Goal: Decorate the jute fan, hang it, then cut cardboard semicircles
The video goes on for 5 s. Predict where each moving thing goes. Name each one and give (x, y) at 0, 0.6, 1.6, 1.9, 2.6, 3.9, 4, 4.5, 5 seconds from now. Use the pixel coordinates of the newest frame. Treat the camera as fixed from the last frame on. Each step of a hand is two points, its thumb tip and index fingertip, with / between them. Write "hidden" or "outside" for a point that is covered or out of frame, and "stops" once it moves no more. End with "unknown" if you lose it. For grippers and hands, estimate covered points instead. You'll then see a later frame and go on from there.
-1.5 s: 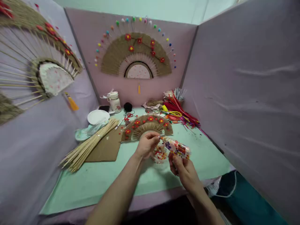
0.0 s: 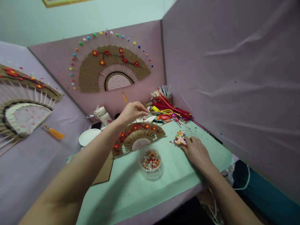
left hand: (149, 114)/(148, 113) (153, 118)/(152, 117) (152, 120)/(152, 118) (151, 120)/(152, 118) (151, 119)/(151, 119) (135, 143)/(138, 140) (135, 145)/(139, 141) stops
right hand: (183, 145)/(185, 137) (151, 124)/(151, 119) (151, 124)/(149, 122) (151, 124)/(149, 123) (151, 123)/(149, 122) (155, 119)/(153, 119) (154, 120)/(152, 119) stops

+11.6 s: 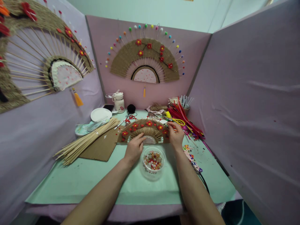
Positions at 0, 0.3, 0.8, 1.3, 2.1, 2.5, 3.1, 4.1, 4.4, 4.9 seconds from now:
small red bead: hidden hidden hidden hidden hidden hidden hidden hidden (154, 147) (144, 141)
right hand: (169, 124)/(167, 123) (169, 124)/(167, 123) (169, 124)/(167, 123) (169, 124)/(167, 123) (174, 123)/(176, 118) (167, 138)/(166, 138) (184, 157)/(183, 156) (163, 165)/(161, 157) (181, 159)/(184, 152) (186, 158)/(191, 154)

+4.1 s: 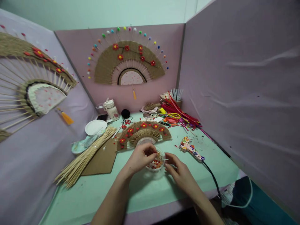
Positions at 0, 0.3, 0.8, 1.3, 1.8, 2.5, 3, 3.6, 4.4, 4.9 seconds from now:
patterned hot glue gun: (190, 148) (187, 147) (188, 147) (193, 144) (167, 158) (157, 158) (157, 158) (199, 144) (195, 147) (195, 147)
clear plastic tub of beads: (156, 164) (156, 164) (156, 164) (156, 164) (156, 164) (156, 164) (156, 164) (156, 164) (165, 153) (181, 131)
small red bead: hidden (152, 148) (141, 145) (144, 144) (142, 145) (140, 146) (141, 146) (135, 148) (135, 148) (138, 148)
left hand: (155, 155)/(156, 154) (152, 147)/(151, 146) (141, 144)/(140, 143) (142, 144)/(141, 142) (141, 144)/(140, 143) (139, 145)/(141, 145) (139, 145)/(141, 145) (135, 147)/(135, 147) (135, 146)/(135, 146) (138, 148)/(138, 147)
right hand: (165, 164)/(162, 156) (181, 153)/(183, 145) (188, 150)/(192, 145) (191, 150)/(192, 157) (166, 168)/(166, 176) (157, 165)/(158, 174) (157, 165)/(157, 174) (200, 147)/(203, 145) (159, 159)/(174, 133) (173, 126)/(189, 114)

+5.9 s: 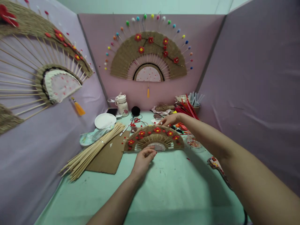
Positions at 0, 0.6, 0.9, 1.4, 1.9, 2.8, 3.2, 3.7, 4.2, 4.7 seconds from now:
patterned hot glue gun: (216, 165) (216, 165) (216, 165) (216, 165) (216, 165) (222, 164) (263, 188) (173, 192) (165, 190) (165, 191)
small jute fan with red flowers: (154, 137) (154, 144) (153, 147) (151, 147) stops
spool of jute twine: hidden (162, 137) (162, 140) (162, 144) (165, 149) stops
small red bead: (156, 152) (152, 150) (150, 149) (147, 147) (142, 147) (147, 167) (147, 168) (147, 167) (144, 167) (144, 169)
left hand: (157, 151)/(156, 154) (154, 151)/(152, 152) (152, 149)/(151, 149) (149, 148)/(147, 149) (144, 148)/(143, 147) (147, 168)/(146, 168) (147, 167)/(145, 164) (146, 167)/(148, 165) (144, 168)/(144, 166) (143, 170)/(145, 167)
right hand: (161, 129)/(157, 128) (164, 138)/(159, 134) (163, 141)/(161, 138) (160, 142)/(162, 141) (179, 148)/(181, 140) (222, 171)/(227, 166) (246, 191)/(236, 186) (172, 206)/(168, 210) (163, 201)/(163, 210) (162, 200)/(163, 209)

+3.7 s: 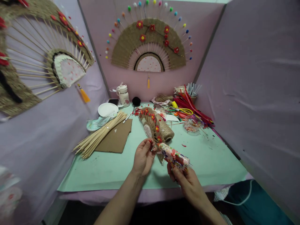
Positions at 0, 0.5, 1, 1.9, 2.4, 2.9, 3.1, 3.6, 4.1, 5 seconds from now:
patterned hot glue gun: (173, 156) (166, 156) (166, 157) (166, 156) (166, 156) (166, 156) (166, 157) (201, 141) (193, 147) (202, 148)
small red bead: (151, 141) (149, 142) (149, 143) (149, 143) (149, 143) (149, 143) (149, 144) (150, 141) (162, 139) (165, 140)
left hand: (151, 140)/(151, 141) (149, 142)/(148, 142) (149, 143)/(149, 143) (149, 143)/(148, 143) (149, 143)/(149, 143) (149, 143)/(149, 143) (149, 143)/(148, 144) (150, 142)/(148, 141) (161, 139)/(162, 138) (163, 140)/(165, 137)
right hand: (172, 165)/(169, 172) (165, 164)/(165, 173) (164, 163)/(165, 173) (164, 164)/(164, 171) (164, 163)/(164, 170) (164, 163)/(164, 172) (165, 164)/(162, 171) (198, 147)/(197, 146) (194, 152)/(202, 144) (163, 153)/(166, 140)

